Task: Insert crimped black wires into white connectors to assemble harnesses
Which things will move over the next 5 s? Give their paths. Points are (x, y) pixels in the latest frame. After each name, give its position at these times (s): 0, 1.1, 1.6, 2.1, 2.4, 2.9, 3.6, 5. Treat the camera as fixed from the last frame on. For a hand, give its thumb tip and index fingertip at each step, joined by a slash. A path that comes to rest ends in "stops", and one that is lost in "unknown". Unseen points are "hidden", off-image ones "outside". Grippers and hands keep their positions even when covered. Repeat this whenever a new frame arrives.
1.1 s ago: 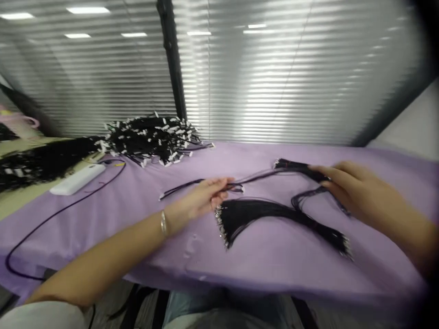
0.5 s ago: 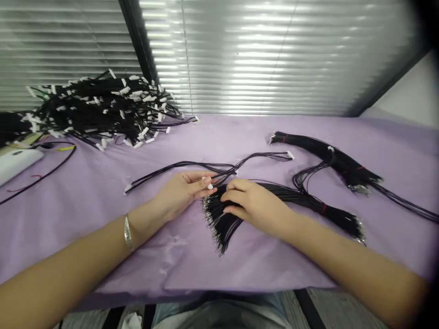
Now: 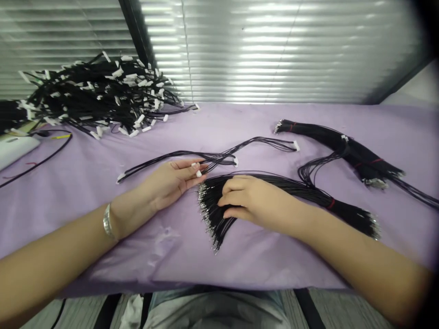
black wire harness with white connectors: (246, 143) (256, 163) (243, 165) (266, 177) (264, 177) (262, 176) (262, 172) (262, 177)
crimped black wire: hidden (276, 186) (277, 182) (287, 188) (284, 188) (283, 189) stops
left hand: (203, 168)/(206, 161) (208, 179)/(209, 168) (200, 164)/(201, 154) (213, 188)/(217, 184) (216, 191)/(219, 187) stops
right hand: (223, 215)/(219, 211) (228, 188)/(226, 191) (231, 186)/(228, 189) (228, 189)/(232, 197) (233, 191)/(238, 200) (232, 199)/(232, 204) (229, 193)/(228, 200) (234, 193)/(232, 198)

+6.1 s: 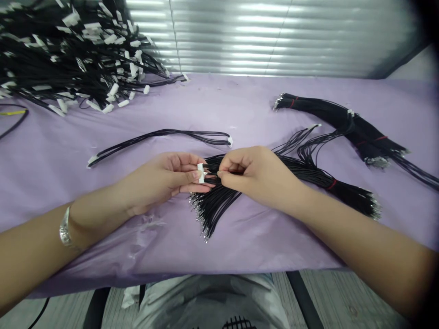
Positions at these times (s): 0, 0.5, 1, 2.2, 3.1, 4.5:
black wire harness with white connectors: (261, 154) (262, 156) (262, 156) (257, 143) (261, 143) (264, 154)
left hand: (207, 175)/(210, 171) (209, 176)/(213, 170) (210, 177)/(214, 170) (199, 166)/(204, 161) (205, 174)/(211, 169) (209, 176)/(215, 172)
right hand: (224, 177)/(224, 183) (225, 176)/(223, 183) (224, 176)/(224, 185) (220, 192)/(220, 194) (222, 164)/(218, 167) (228, 174)/(229, 180)

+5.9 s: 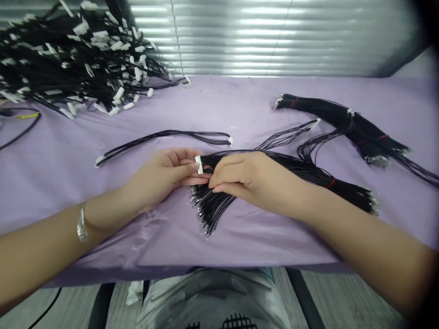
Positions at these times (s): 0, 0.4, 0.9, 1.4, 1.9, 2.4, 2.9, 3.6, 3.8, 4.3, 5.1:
crimped black wire: (283, 174) (245, 189) (259, 173) (259, 171) (258, 174) hidden hidden hidden hidden hidden hidden
crimped black wire: hidden hidden hidden hidden hidden hidden (281, 170) (282, 161) (279, 164) (281, 163) (284, 162)
left hand: (203, 166)/(206, 160) (205, 172)/(210, 166) (208, 172)/(213, 167) (206, 174)/(214, 166) (205, 179)/(215, 170) (195, 173)/(206, 162) (199, 172)/(211, 164) (203, 170)/(209, 164) (205, 172)/(208, 166) stops
right hand: (214, 189)/(208, 193) (223, 169)/(219, 176) (224, 172)/(221, 179) (226, 174)/(223, 181) (222, 175)/(219, 183) (213, 202)/(211, 204) (210, 189)/(208, 190) (221, 175)/(221, 177) (224, 178)/(225, 182) stops

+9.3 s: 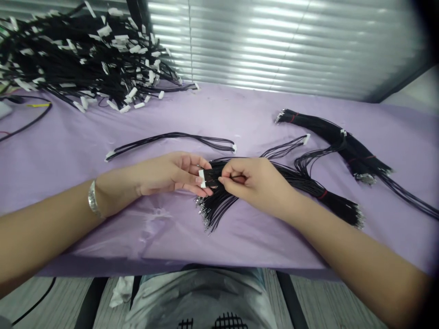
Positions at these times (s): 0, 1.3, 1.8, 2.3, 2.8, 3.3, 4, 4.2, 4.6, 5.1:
black wire harness with white connectors: (259, 157) (258, 162) (260, 160) (260, 161) (262, 163) (262, 157) (264, 156) (265, 157) (264, 156) (268, 151)
crimped black wire: hidden hidden hidden hidden hidden hidden (283, 176) (283, 176) (285, 176) (288, 168)
left hand: (207, 184)/(214, 170) (203, 165)/(213, 154) (203, 154)/(204, 160) (200, 148)/(196, 152) (205, 150)/(214, 168) (206, 162)/(205, 167) (210, 167)/(212, 167) (211, 168)/(212, 165) (210, 165)/(214, 163) (211, 162)/(215, 153)
right hand: (226, 183)/(228, 187) (225, 173)/(223, 153) (225, 179)/(222, 179) (234, 159)/(232, 157) (234, 162)/(232, 162) (223, 181)/(218, 179) (225, 181)/(215, 184) (225, 180)/(220, 182) (222, 184)/(217, 186) (235, 169)/(231, 174)

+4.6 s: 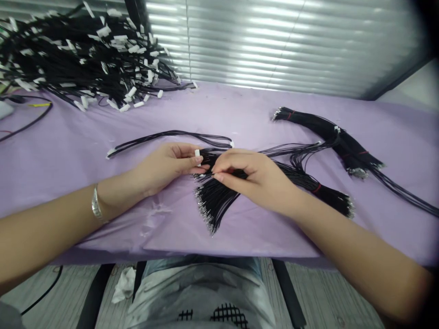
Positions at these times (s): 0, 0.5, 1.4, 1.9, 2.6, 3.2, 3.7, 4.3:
crimped black wire: hidden hidden hidden hidden hidden hidden (274, 176) (280, 167)
left hand: (207, 161)/(211, 159) (208, 158)/(211, 149) (214, 173)/(217, 167) (214, 171)/(217, 165) (205, 160)/(208, 153) (205, 161)/(209, 153) (204, 162)/(209, 157) (210, 169)/(215, 163)
right hand: (218, 178)/(213, 180) (230, 165)/(227, 169) (229, 170)/(227, 176) (225, 167)/(221, 170) (224, 199)/(220, 205) (223, 196)/(218, 199) (220, 192)/(215, 195) (231, 167)/(233, 175)

